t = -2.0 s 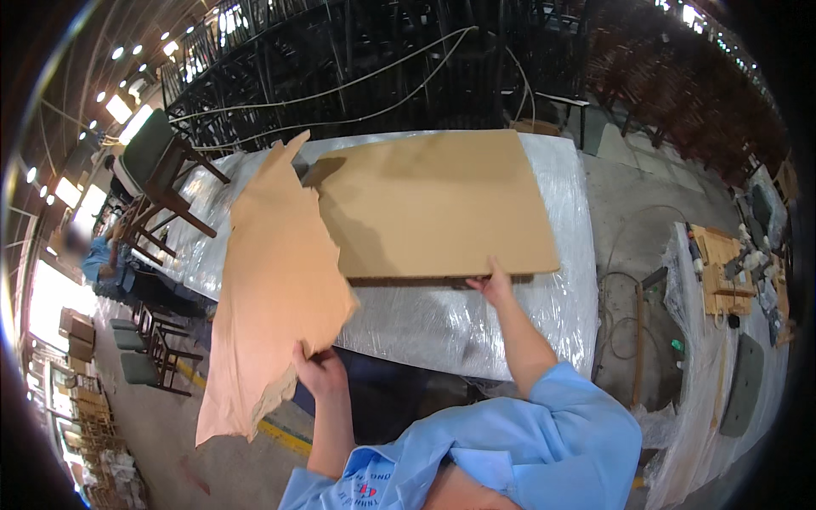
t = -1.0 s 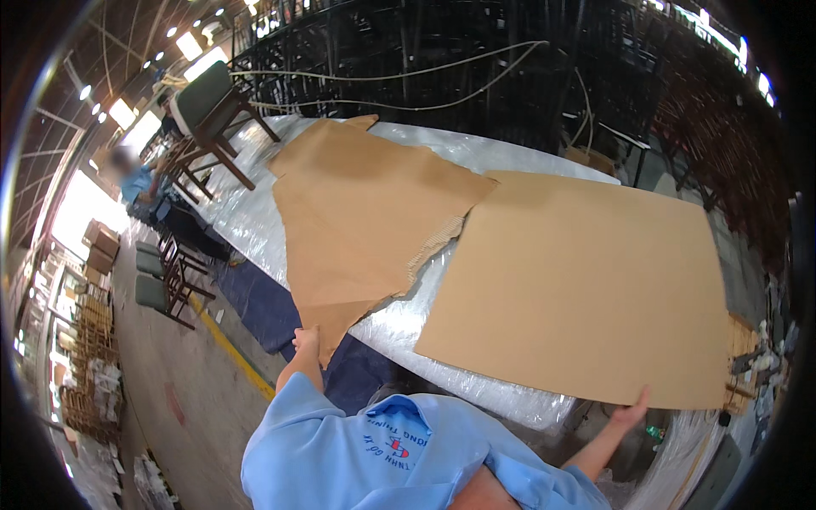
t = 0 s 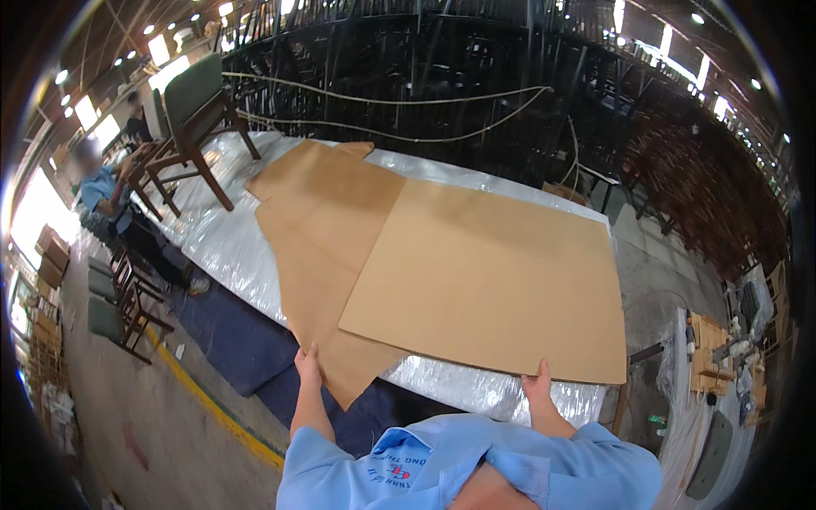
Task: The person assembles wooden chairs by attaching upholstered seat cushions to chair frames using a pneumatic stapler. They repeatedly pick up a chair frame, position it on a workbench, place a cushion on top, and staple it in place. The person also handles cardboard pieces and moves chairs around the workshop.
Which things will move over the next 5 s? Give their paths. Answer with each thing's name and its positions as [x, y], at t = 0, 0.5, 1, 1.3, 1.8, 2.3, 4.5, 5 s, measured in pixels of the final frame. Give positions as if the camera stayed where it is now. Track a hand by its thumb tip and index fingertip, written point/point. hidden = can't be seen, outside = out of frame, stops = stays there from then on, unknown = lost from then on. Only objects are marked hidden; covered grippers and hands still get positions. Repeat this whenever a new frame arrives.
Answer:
torn brown cardboard sheet: [334, 236] [333, 249] [344, 243] [344, 243] [344, 243] [344, 243] [307, 238] [312, 250]
rectangular cardboard sheet: [497, 278] [489, 274] [502, 269] [495, 261] [496, 271] [496, 271] [496, 271] [342, 206]
left hand: [316, 345]/[316, 341] [350, 368]/[352, 365] [322, 397]/[326, 397] [259, 366]/[265, 370] [228, 287]/[231, 290] [190, 143]/[177, 137] unknown
right hand: [546, 358]/[540, 354] [535, 350]/[528, 347] [514, 349]/[512, 362] [420, 327]/[426, 329] [310, 272]/[314, 273] [271, 239]/[274, 235] [248, 221]/[252, 220] [307, 300]/[308, 308]

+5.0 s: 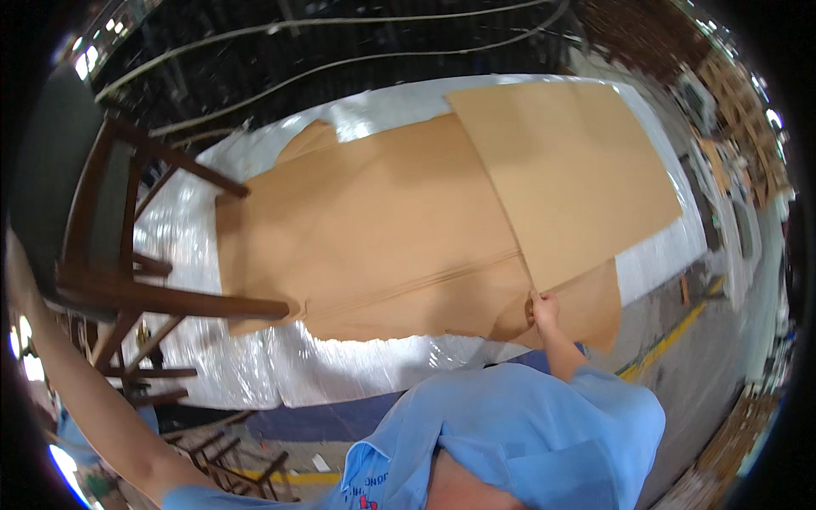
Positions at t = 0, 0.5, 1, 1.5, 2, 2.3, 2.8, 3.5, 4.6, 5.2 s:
torn brown cardboard sheet: [389, 236] [389, 236] [401, 223] [430, 204] [447, 200] [447, 200] [447, 200] [463, 222] [430, 216] [430, 216]
rectangular cardboard sheet: [567, 172] [569, 167] [602, 177] [616, 155] [598, 163] [594, 156] [588, 151] [608, 154] stops
assembled wooden chair with green upholstery: hidden [100, 213] [116, 226] stops
right hand: [532, 291]/[534, 297] [563, 252]/[555, 247] [635, 282]/[624, 273] [645, 256]/[635, 247] [604, 243]/[597, 241] [595, 233]/[589, 232] [591, 222]/[582, 229] [606, 297]/[614, 291] [775, 324]/[780, 319] [771, 227]/[772, 225]

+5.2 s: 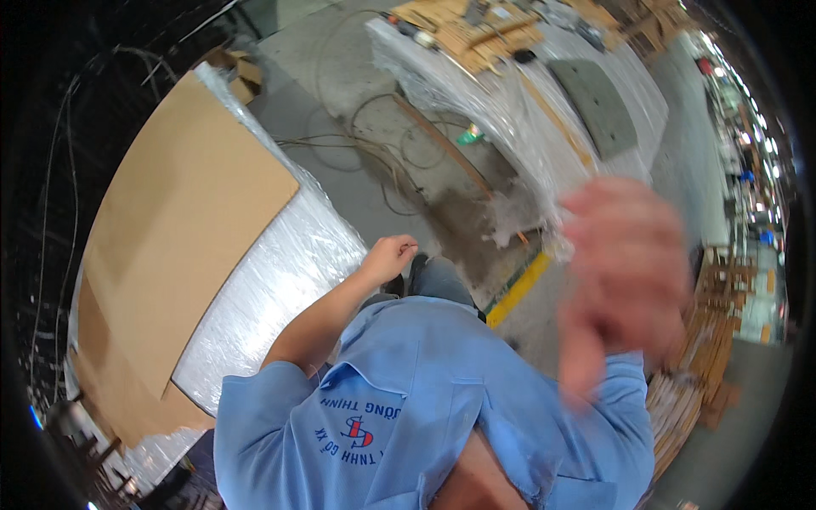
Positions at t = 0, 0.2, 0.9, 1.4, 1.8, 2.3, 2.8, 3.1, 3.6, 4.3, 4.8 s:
green tufted cushion: [594, 106] [594, 106] [594, 106] [594, 106] [594, 106] [594, 106] [594, 106] [598, 101] [619, 90] outside outside
left hand: [415, 249]/[415, 245] [401, 209]/[400, 208] [342, 131]/[341, 132] [277, 69]/[279, 74] outside outside outside outside [491, 2]/[487, 5] outside outside
right hand: [568, 268]/[567, 269] [484, 150]/[477, 149] [376, 95]/[380, 98] [314, 59]/[319, 64] [362, 29]/[361, 37] outside [566, 100]/[560, 101] [577, 111]/[568, 112] [625, 98]/[619, 110] outside outside

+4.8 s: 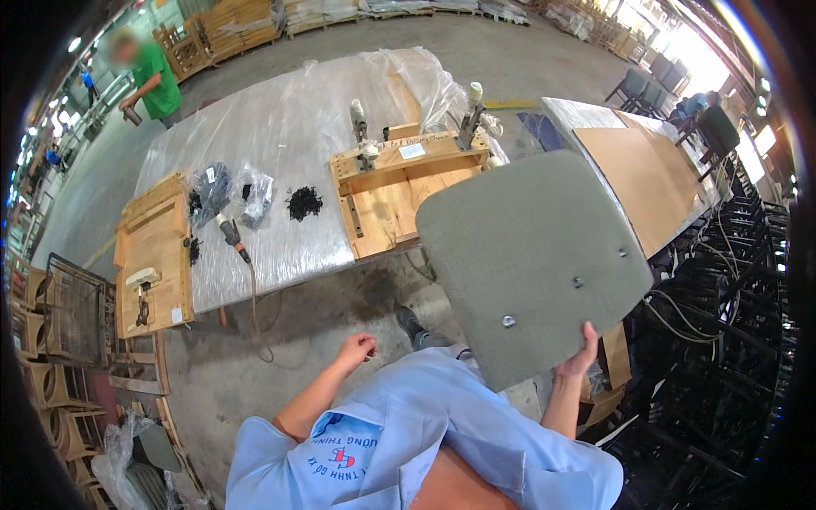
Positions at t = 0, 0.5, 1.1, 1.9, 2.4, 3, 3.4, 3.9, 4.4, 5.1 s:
green tufted cushion: [533, 261] [437, 223] [437, 203] stops
left hand: [373, 340]/[376, 342] [372, 300]/[370, 297] [372, 252]/[355, 250] [365, 231]/[350, 227] [398, 428]/[396, 429] [526, 457]/[526, 453] [500, 494]/[498, 490] outside outside [430, 508]/[427, 502]
right hand: [587, 325]/[578, 307] [453, 251]/[446, 248] [499, 219]/[505, 210] [465, 194]/[469, 184] outside outside outside outside outside outside

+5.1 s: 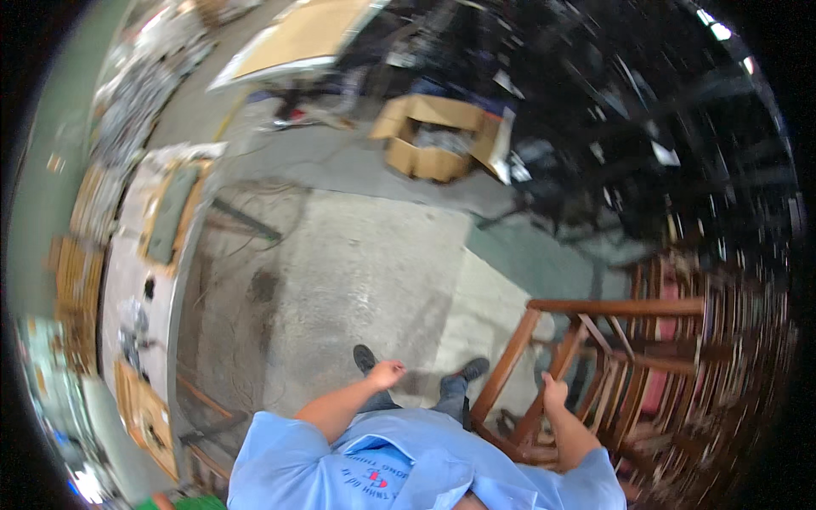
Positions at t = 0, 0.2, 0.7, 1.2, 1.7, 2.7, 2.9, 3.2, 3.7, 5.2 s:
brown wooden chair frame: [580, 376] [571, 327] [316, 174] [213, 188] [180, 221] [159, 210] [162, 208] [171, 213] [178, 215] [193, 221]
left hand: [405, 371]/[403, 369] [397, 365]/[401, 362] [272, 291]/[284, 272] [168, 225]/[172, 221] [164, 289]/[171, 287] [149, 268]/[158, 268] [149, 268]/[159, 268] [147, 269]/[157, 268] [152, 272]/[164, 273] [164, 258]/[181, 260]
right hand: [544, 376]/[547, 383] [523, 336]/[525, 341] [322, 137]/[316, 156] [228, 161]/[229, 167] [196, 231]/[200, 233] [176, 227]/[193, 228] [183, 151]/[193, 148] [192, 151]/[201, 163] [194, 152]/[203, 163] [169, 238]/[156, 232]

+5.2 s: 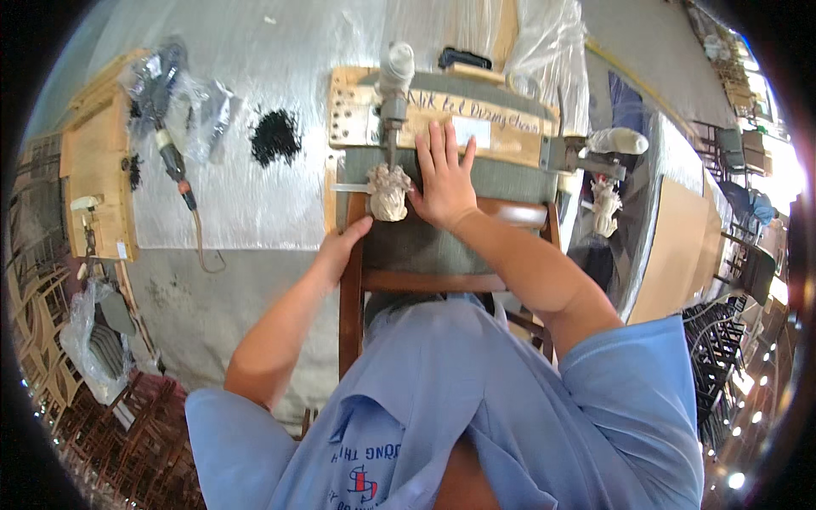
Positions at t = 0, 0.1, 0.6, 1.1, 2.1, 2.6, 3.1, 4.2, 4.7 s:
brown wooden chair frame: [446, 283] [448, 280] [457, 269] [451, 273] [444, 281] [444, 285] [449, 280] stops
metal toggle clamp with white wrapped handle: [597, 163] [597, 163] hidden hidden [558, 159] [564, 155] [567, 145] stops
left hand: [365, 211]/[371, 220] [366, 214]/[373, 224] [373, 205]/[365, 210] [372, 212]/[368, 212] [352, 197]/[337, 199] [350, 211]/[339, 215] [292, 185]/[286, 194] [267, 175]/[276, 172] [274, 160]/[267, 167]
right hand: [412, 186]/[421, 135] [412, 178]/[424, 132] outside [386, 22]/[404, 30] [567, 61]/[572, 65] [562, 66]/[553, 74] [563, 71]/[561, 84] [564, 74]/[562, 86] [548, 70]/[549, 80]

